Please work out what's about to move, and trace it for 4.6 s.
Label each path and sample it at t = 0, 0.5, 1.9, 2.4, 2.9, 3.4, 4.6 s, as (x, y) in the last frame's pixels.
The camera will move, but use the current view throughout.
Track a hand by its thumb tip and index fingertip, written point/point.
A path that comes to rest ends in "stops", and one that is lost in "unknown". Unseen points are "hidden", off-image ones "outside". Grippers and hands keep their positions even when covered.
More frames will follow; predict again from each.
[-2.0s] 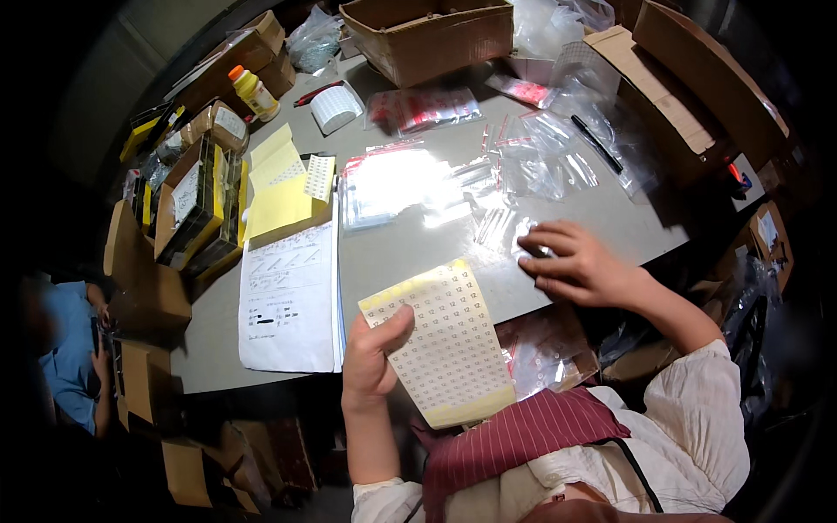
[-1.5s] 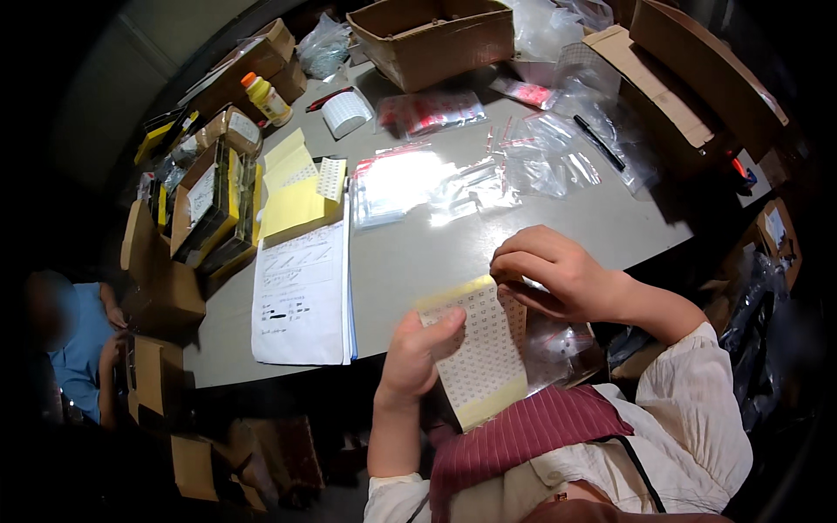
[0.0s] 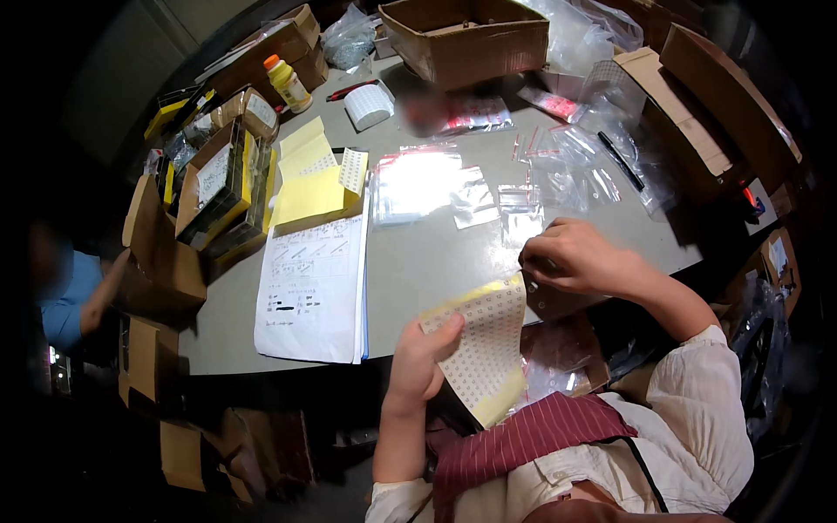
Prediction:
yellow sheet of number stickers: (481, 348) (458, 348) (505, 347) (507, 346) (476, 350) (446, 363) (486, 334)
small clear zip bag: (521, 212) (516, 223) hidden hidden (515, 294) (515, 294) hidden
small clear zip bag: hidden hidden hidden hidden (579, 238) (554, 243) hidden
left hand: (456, 319)/(467, 293) (416, 314)/(426, 286) (485, 328)/(501, 299) (479, 327)/(496, 303) (432, 335)/(444, 307) (368, 346)/(385, 318) (388, 299)/(421, 270)
right hand: (536, 262)/(532, 249) (531, 238)/(527, 230) (540, 291)/(532, 288) (539, 263)/(532, 256) (592, 278)/(586, 266) (581, 257)/(580, 247) (538, 338)/(520, 309)

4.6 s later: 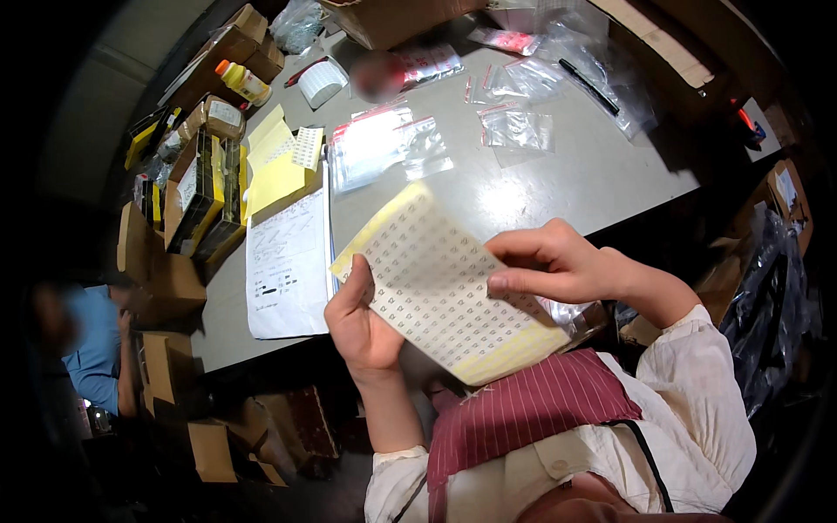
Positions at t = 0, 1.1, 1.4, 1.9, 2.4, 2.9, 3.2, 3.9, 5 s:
yellow sheet of number stickers: (447, 288) (487, 294) (486, 284) (515, 271) (513, 271) (511, 262) (508, 265) (514, 271) (522, 325)
small clear zip bag: (517, 128) (517, 128) (517, 128) (517, 128) (517, 128) (513, 128) (510, 129) (529, 187) (539, 249)
small clear zip bag: hidden hidden hidden hidden hidden hidden hidden (512, 148) (524, 171)
left hand: (346, 266)/(376, 231) (433, 290)/(396, 226) (458, 271)/(443, 238) (481, 241)/(492, 233) (493, 232)/(493, 221) (472, 219)/(478, 220) (473, 222)/(479, 221) (485, 240)/(488, 234) (505, 286)/(522, 272)
right hand: (501, 287)/(483, 257) (509, 291)/(478, 242) (512, 262)/(495, 224) (534, 239)/(521, 218) (525, 232)/(518, 214) (533, 145)/(534, 136) (535, 133)/(536, 123) (559, 188)/(568, 151) (552, 217)/(552, 193)

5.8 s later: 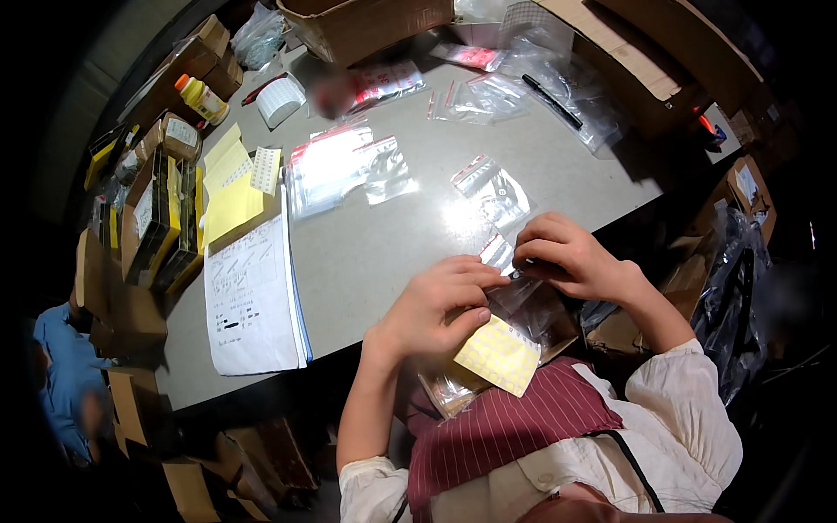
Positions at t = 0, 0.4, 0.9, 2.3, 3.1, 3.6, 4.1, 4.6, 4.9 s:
yellow sheet of number stickers: (497, 356) (499, 347) (500, 342) (366, 346) (424, 306) (416, 303) (380, 302) (398, 308) (424, 317)
small clear zip bag: hidden hidden hidden hidden (491, 165) (486, 169) (447, 195) (467, 191) (482, 198)
left hand: (484, 314)/(484, 305) (480, 307)/(492, 290) (479, 303)/(477, 298) (289, 305)/(313, 310) (370, 276)/(379, 275) (352, 276)/(362, 269) (314, 273)/(317, 258) (332, 274)/(345, 262) (359, 290)/(368, 284)
right hand: (533, 271)/(525, 259) (536, 270)/(529, 260) (546, 272)/(543, 261) (525, 320)/(482, 276) (485, 267)/(453, 216) (501, 174)/(508, 163) (476, 183)/(483, 167) (488, 204)/(492, 176) (518, 225)/(515, 212)

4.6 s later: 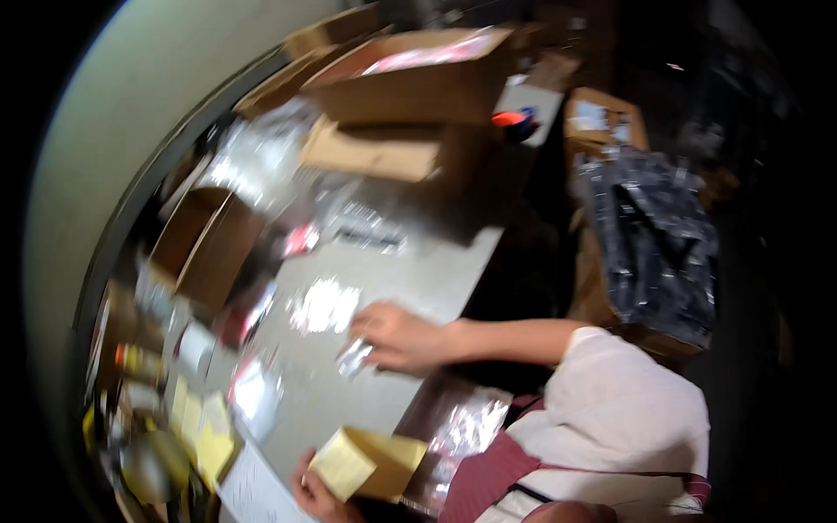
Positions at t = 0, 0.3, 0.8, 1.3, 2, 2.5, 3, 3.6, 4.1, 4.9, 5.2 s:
yellow sheet of number stickers: (366, 464) (378, 465) (375, 452) (390, 443) (400, 453) (419, 431) (419, 434) (410, 437) (393, 438) (391, 440) (389, 433)
small clear zip bag: (354, 356) (364, 357) (361, 345) (360, 378) (360, 378) (346, 388) (316, 413) stops
small clear zip bag: hidden hidden hidden hidden hidden hidden (335, 332) (333, 348) (308, 386) stops
left hand: (304, 467)/(309, 453) (323, 471)/(328, 463) (327, 460)/(331, 454) (356, 451)/(355, 448) (374, 429)/(370, 427) (402, 425)/(393, 420) (399, 424)/(392, 422) (387, 427)/(379, 423) (370, 428)/(365, 425) (359, 428)/(361, 431) (357, 425)/(357, 427)
right hand: (372, 358)/(360, 336) (400, 360)/(391, 354) (373, 339)/(367, 329) (398, 404)/(384, 392) (411, 414)/(391, 411) (382, 378)/(382, 369) (386, 330)/(395, 309) (369, 323)/(357, 313) (394, 391)/(377, 381) (399, 384)/(382, 382) (356, 333)/(351, 328)

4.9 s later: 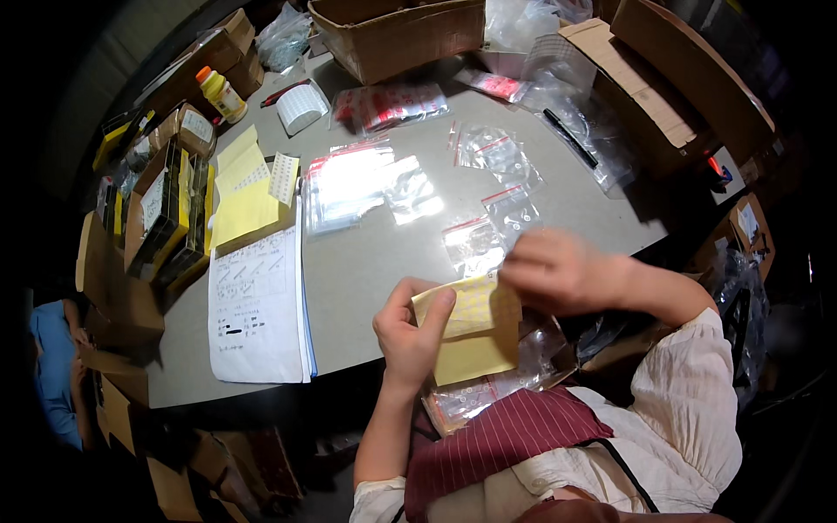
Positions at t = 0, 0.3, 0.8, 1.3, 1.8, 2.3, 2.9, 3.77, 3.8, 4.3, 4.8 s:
yellow sheet of number stickers: (473, 327) (475, 318) (471, 324) (471, 322) (474, 316) (474, 314) (471, 320) (467, 307) (466, 308) (466, 319) (465, 322)
small clear zip bag: hidden hidden hidden hidden (491, 147) (527, 201) stops
small clear zip bag: hidden hidden hidden hidden hidden (493, 148) (493, 148) (481, 190) (481, 202) stops
left hand: (448, 292)/(443, 297) (450, 288)/(444, 290) (450, 290)/(443, 293) (448, 290)/(442, 293) (452, 290)/(445, 291) (449, 296)/(441, 296) (438, 289)/(434, 292) (433, 282)/(429, 286) (433, 283)/(429, 287) (437, 286)/(429, 300) (447, 290)/(438, 290)
right hand: (525, 280)/(519, 266) (520, 204)/(513, 195) (514, 276)/(497, 260) (512, 267)/(497, 250) (518, 164)/(513, 145) (541, 239)/(555, 214) (521, 272)/(514, 256) (499, 178)/(487, 137) (496, 184)/(484, 144) (493, 279)/(479, 260) (485, 289)/(485, 264)

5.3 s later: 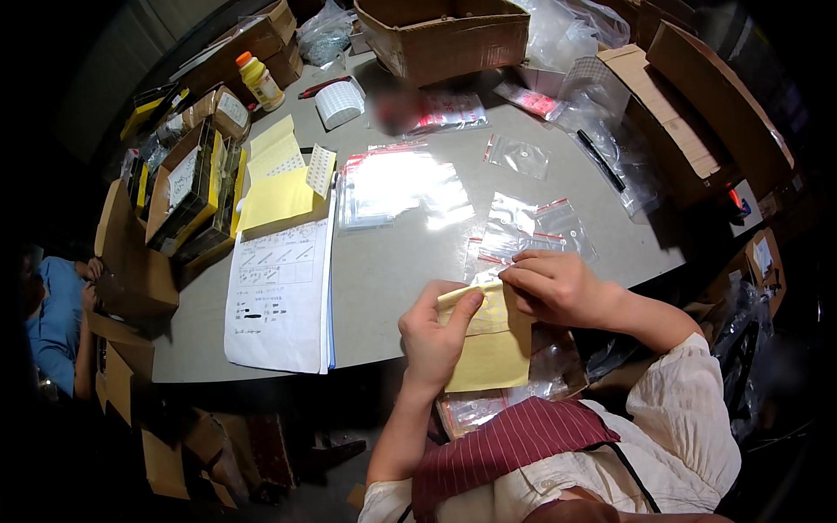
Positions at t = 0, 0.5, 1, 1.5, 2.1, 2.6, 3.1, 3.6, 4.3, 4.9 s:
yellow sheet of number stickers: (488, 335) (493, 330) (491, 328) (462, 336) (368, 375) (441, 316) (438, 266) (472, 257) (464, 291) (445, 284)
small clear zip bag: (519, 156) (519, 156) (511, 153) (537, 189) hidden hidden hidden hidden hidden hidden
left hand: (472, 296)/(465, 295) (476, 296)/(469, 294) (478, 296)/(468, 294) (404, 303)/(407, 294) (302, 343)/(316, 326) (392, 310)/(389, 306) (404, 276)/(400, 274) (435, 279)/(413, 212) (395, 258)/(409, 240) (410, 250)/(414, 236)
right hand: (518, 294)/(509, 275) (523, 268)/(517, 258) (528, 166)/(524, 157) (544, 178)/(523, 164) (526, 375)/(492, 362) (460, 289)/(446, 266) (480, 251)/(434, 193) (483, 207)/(472, 200) (491, 240)/(462, 230) (501, 258)/(453, 222)

